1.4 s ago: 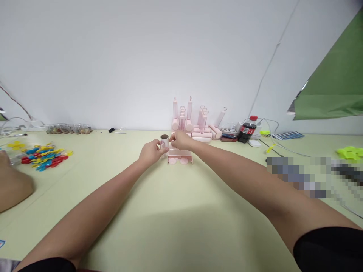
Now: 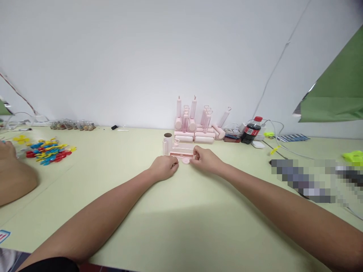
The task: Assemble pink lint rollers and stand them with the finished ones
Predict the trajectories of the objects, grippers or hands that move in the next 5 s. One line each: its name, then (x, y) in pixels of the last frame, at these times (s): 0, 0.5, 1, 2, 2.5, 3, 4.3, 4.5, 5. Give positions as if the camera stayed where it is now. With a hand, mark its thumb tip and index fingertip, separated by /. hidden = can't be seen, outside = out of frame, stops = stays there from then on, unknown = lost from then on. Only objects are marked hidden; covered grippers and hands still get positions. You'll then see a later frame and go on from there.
pink lint roller handle and frame: (179, 115) (179, 115) (177, 113) (235, 148) (276, 154) (265, 161) (246, 184) (241, 192) (242, 172)
clear plastic roller cover: hidden hidden hidden (207, 149) (215, 147) (211, 149) (212, 152) stops
white lint roll with pink end caps: (178, 124) (178, 124) (178, 124) (216, 157) (248, 155) (235, 167) (225, 180) (225, 187) (217, 172)
left hand: (177, 165)/(176, 169) (179, 169)/(179, 172) (180, 170)/(180, 173) (221, 157)/(214, 152) (209, 153)/(209, 140) (208, 156)/(206, 145) (230, 191)/(229, 177) (234, 198)/(227, 184) (224, 181)/(219, 172)
right hand: (192, 159)/(195, 157) (172, 111)/(176, 101) (164, 107)/(176, 98) (227, 161)/(224, 137) (256, 152)/(252, 143) (238, 163)/(231, 151) (231, 186)/(231, 180) (228, 193)/(234, 191) (239, 183)/(251, 197)

